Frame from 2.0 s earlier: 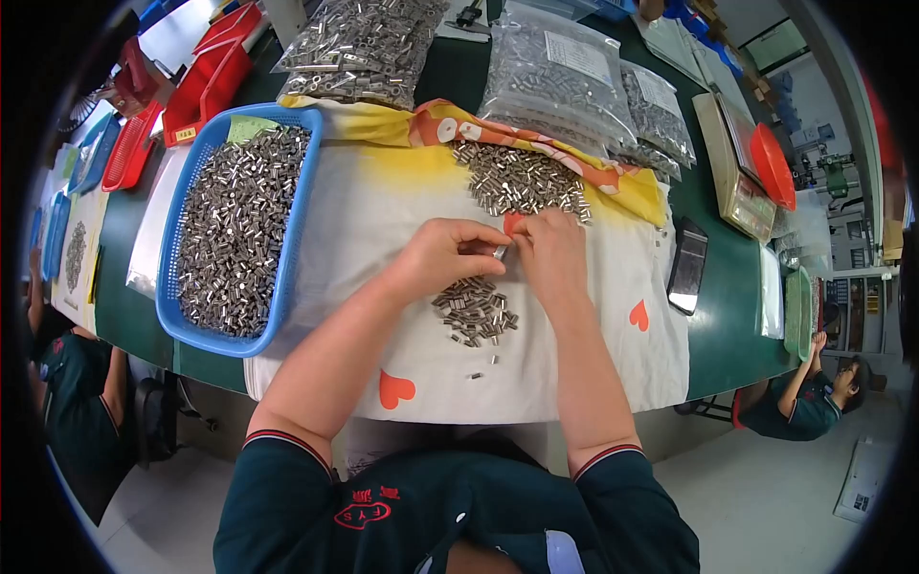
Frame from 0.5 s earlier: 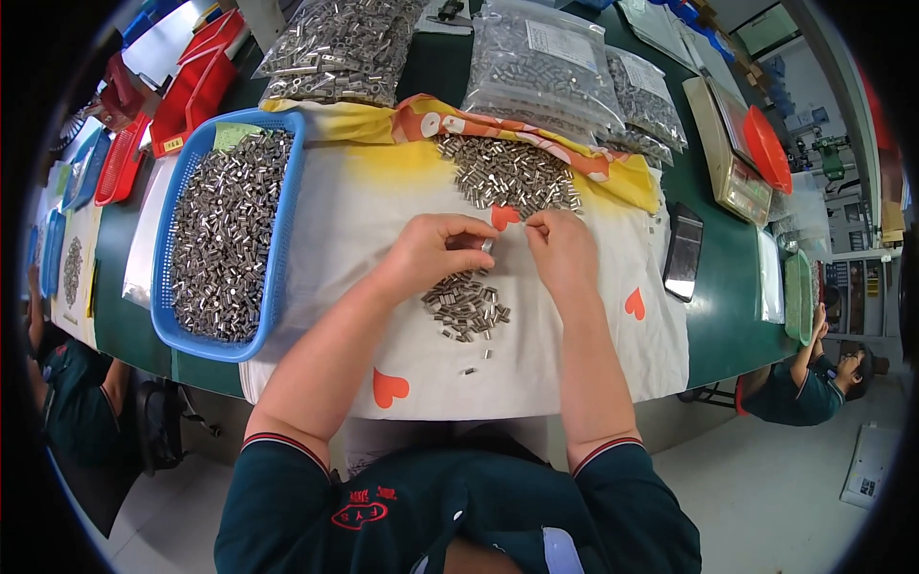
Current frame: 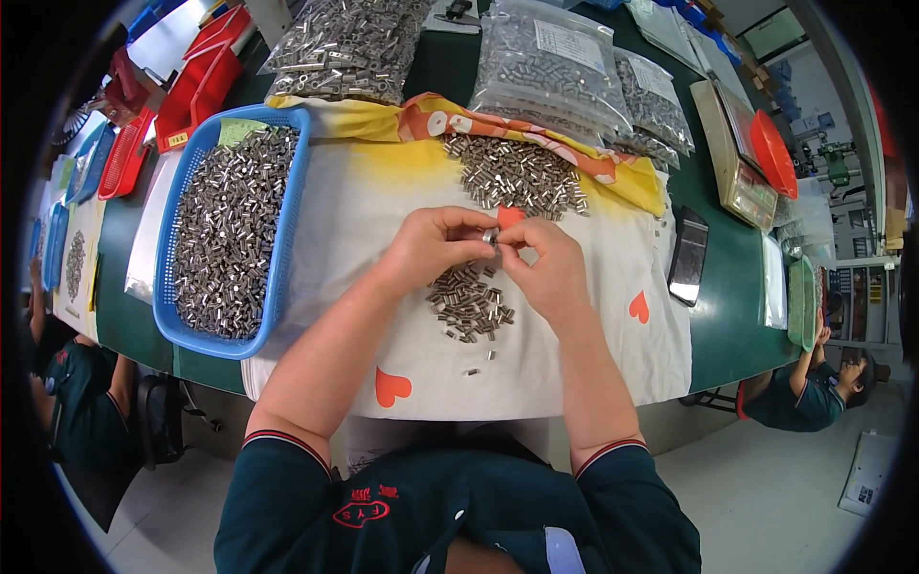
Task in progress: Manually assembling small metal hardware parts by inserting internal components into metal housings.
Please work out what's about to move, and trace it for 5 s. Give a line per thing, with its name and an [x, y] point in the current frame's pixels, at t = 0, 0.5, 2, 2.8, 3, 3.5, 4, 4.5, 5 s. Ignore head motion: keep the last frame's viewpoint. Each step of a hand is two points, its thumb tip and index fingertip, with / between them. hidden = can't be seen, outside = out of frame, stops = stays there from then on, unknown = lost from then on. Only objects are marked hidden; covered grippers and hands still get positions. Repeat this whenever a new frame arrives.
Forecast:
right hand: [505, 249]/[508, 239] [536, 226]/[538, 214] [517, 239]/[519, 227] [508, 245]/[509, 236] [504, 247]/[503, 238] [500, 248]/[501, 236] [522, 219]/[523, 211] [512, 236]/[511, 225] [505, 239]/[507, 231]

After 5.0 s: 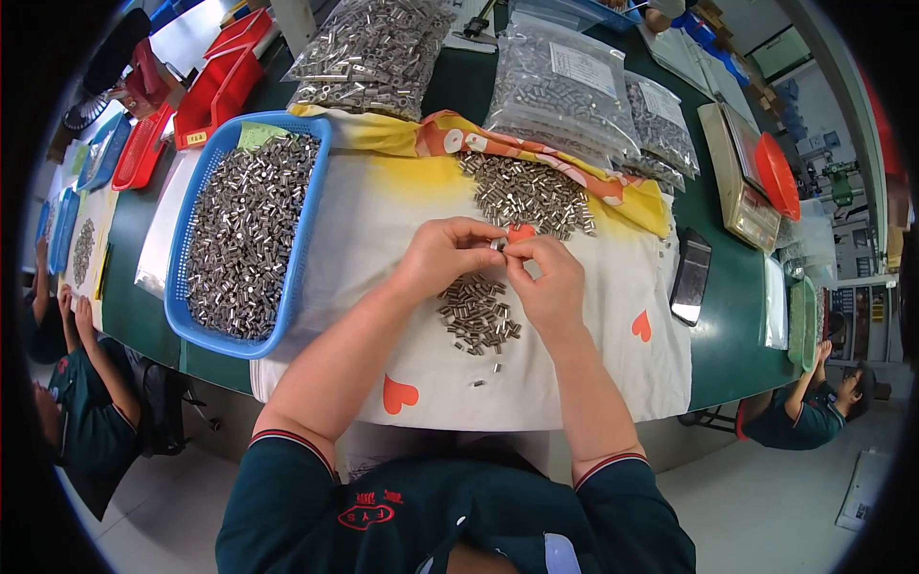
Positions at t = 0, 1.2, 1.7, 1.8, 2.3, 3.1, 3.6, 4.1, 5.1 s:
round metal ring gauge: [498, 244] [504, 251] [503, 259] [503, 258] [504, 272] [503, 253] [501, 266] [492, 258] [409, 259]
small bunch of metal sleeves: [477, 313] [477, 313] [477, 313] [477, 313] [477, 313] [477, 313] [477, 313] [477, 313] [459, 323]
left hand: [498, 257]/[502, 236] [503, 263]/[509, 243] [503, 272]/[508, 248] [502, 271]/[504, 248] [503, 284]/[511, 260] [500, 264]/[507, 242] [500, 278]/[507, 255] [483, 258]/[501, 241] [423, 264]/[423, 246]
right hand: [515, 256]/[517, 248] [529, 254]/[533, 249] [519, 270]/[523, 267] [518, 273]/[526, 270] [522, 272]/[530, 265] [519, 267]/[520, 256] [515, 274]/[517, 267] [535, 281]/[534, 277] [448, 332]/[444, 299]

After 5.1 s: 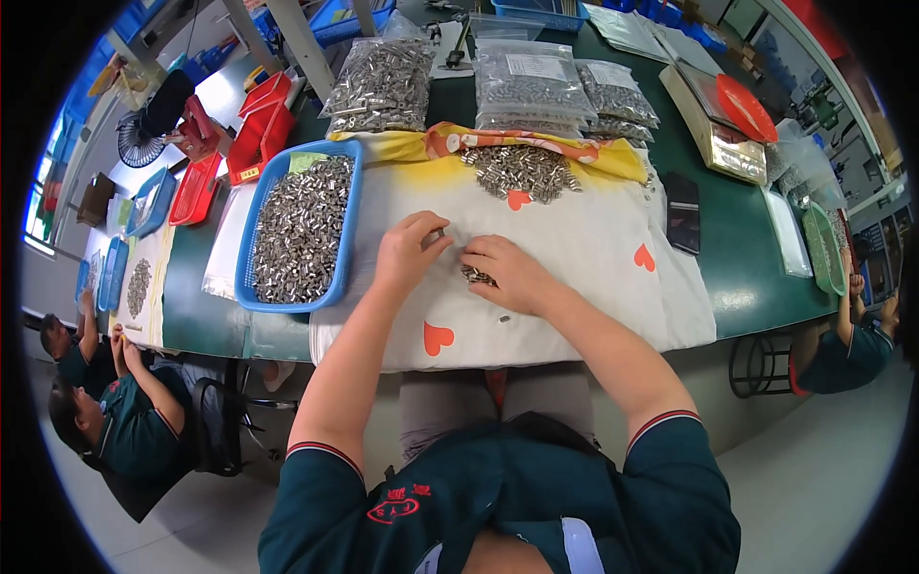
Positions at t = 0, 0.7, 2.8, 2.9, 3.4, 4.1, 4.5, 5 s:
round metal ring gauge: [434, 235] [457, 227] stops
small bunch of metal sleeves: [480, 274] [485, 282] [484, 291] [484, 291] [481, 292] [475, 298] [474, 298] [510, 370]
left hand: [445, 236]/[442, 222] [458, 250]/[456, 239] [447, 301]/[442, 289] [442, 305]/[440, 293] [510, 370]/[521, 372] [526, 343]/[548, 344] [529, 343]/[553, 349] [520, 341]/[541, 349]
right hand: [474, 290]/[467, 263] [496, 296]/[491, 277] [340, 187]/[344, 186] [473, 180]/[473, 179] [520, 290]/[522, 270] [519, 341]/[520, 331] [518, 389]/[514, 380] [478, 272]/[479, 257]

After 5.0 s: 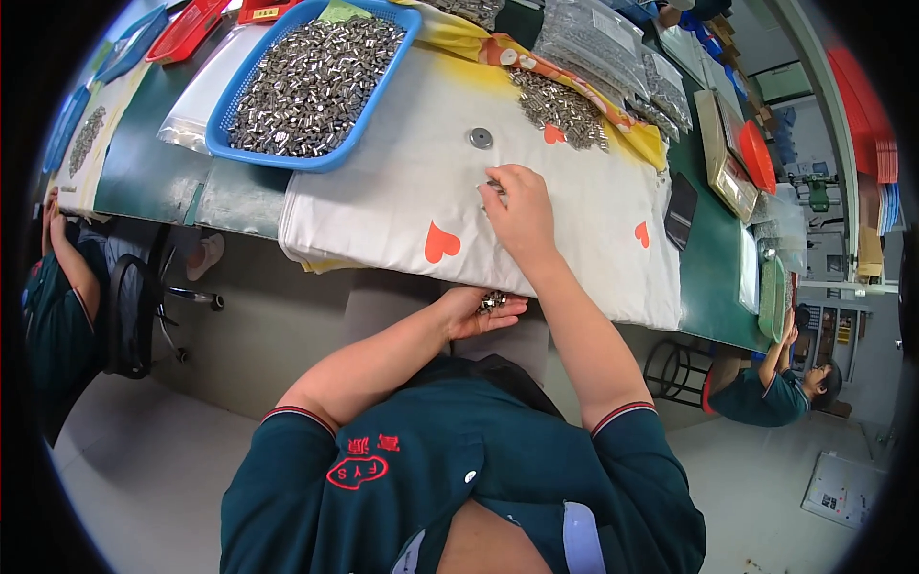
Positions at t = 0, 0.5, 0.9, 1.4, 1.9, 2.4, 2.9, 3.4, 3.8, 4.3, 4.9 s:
small bunch of metal sleeves: [494, 300] [489, 299] [489, 298] [485, 308] [487, 303] [435, 317] [337, 93] hidden hidden hidden hidden
left hand: [499, 274]/[517, 288] [496, 271]/[515, 285] [495, 269]/[515, 279] [498, 278]/[518, 283] [491, 274]/[511, 285] [451, 287]/[468, 298] [309, 67]/[334, 66] [316, 42]/[317, 33] [319, 80]/[324, 54] [505, 92]/[518, 69] [504, 48]/[506, 49]
right hand: [490, 188]/[495, 174] [519, 213]/[520, 201] [493, 238]/[498, 222] [496, 307]/[495, 296] [477, 194]/[475, 185] [451, 335]/[445, 325] [621, 532]/[628, 542] [688, 555]/[694, 571] [525, 261]/[508, 235] [603, 136]/[614, 116] [615, 113]/[611, 106]

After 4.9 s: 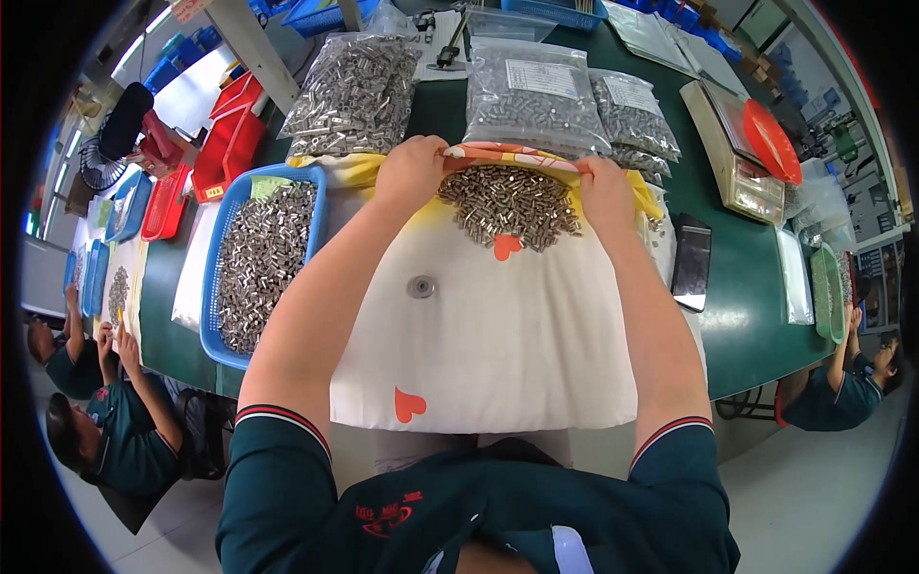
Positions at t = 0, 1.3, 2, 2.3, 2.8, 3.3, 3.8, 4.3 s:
round metal ring gauge: [421, 287] hidden [423, 291] [418, 284] [445, 277] [474, 270] [475, 277] [479, 288]
small metal sleeve: hidden hidden hidden hidden hidden [491, 253] [485, 276] [487, 286]
left hand: [435, 154]/[441, 150] [479, 229]/[456, 191] [420, 302]/[417, 274] [418, 289]/[414, 266] [417, 289]/[415, 275] [468, 273]/[478, 252] [472, 287]/[484, 258] [477, 292]/[490, 268]
right hand: [586, 174]/[580, 166] [524, 225]/[549, 198] [554, 247]/[549, 236] [516, 284]/[510, 279] [521, 279]/[517, 277] [503, 256]/[499, 248] [496, 281]/[492, 272] [497, 287]/[493, 279]

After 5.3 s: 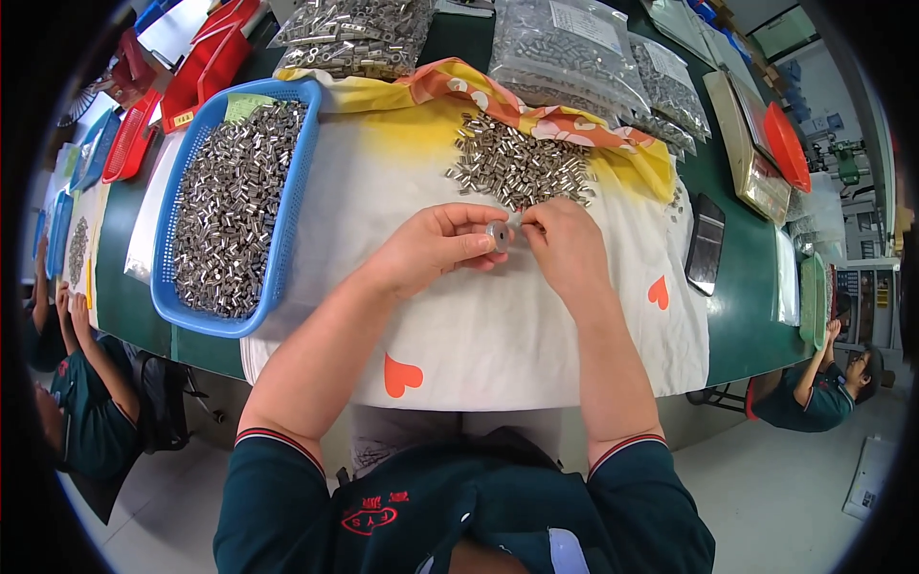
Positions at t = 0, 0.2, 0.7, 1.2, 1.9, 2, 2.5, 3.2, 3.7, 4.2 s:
round metal ring gauge: [497, 235] [497, 235] [499, 239] [503, 253] [498, 240] [497, 239] [500, 251] [505, 256] [497, 240] [500, 251]
small metal sleeve: [517, 222] [517, 220] [505, 242] [511, 268] [518, 299] stops
small metal sleeve: hidden hidden hidden hidden [508, 242] [507, 241] [509, 251] [490, 305] stops
small metal sleeve: hidden hidden hidden hidden hidden hidden hidden hidden [504, 243] [466, 290]
left hand: [490, 238]/[504, 219] [489, 237]/[503, 219] [498, 251]/[502, 227] [497, 266]/[510, 239] [495, 254]/[507, 227] [494, 255]/[504, 228] [502, 265]/[507, 238] [501, 270]/[510, 243] [496, 255]/[499, 227] [496, 267]/[504, 239]
right hand: [530, 228]/[530, 223] [530, 227]/[530, 220] [519, 248]/[519, 243] [524, 246]/[529, 241] [521, 246]/[525, 239] [517, 253]/[520, 247] [520, 255]/[522, 246] [538, 229]/[538, 222] [515, 246]/[515, 240] [563, 231]/[566, 226]

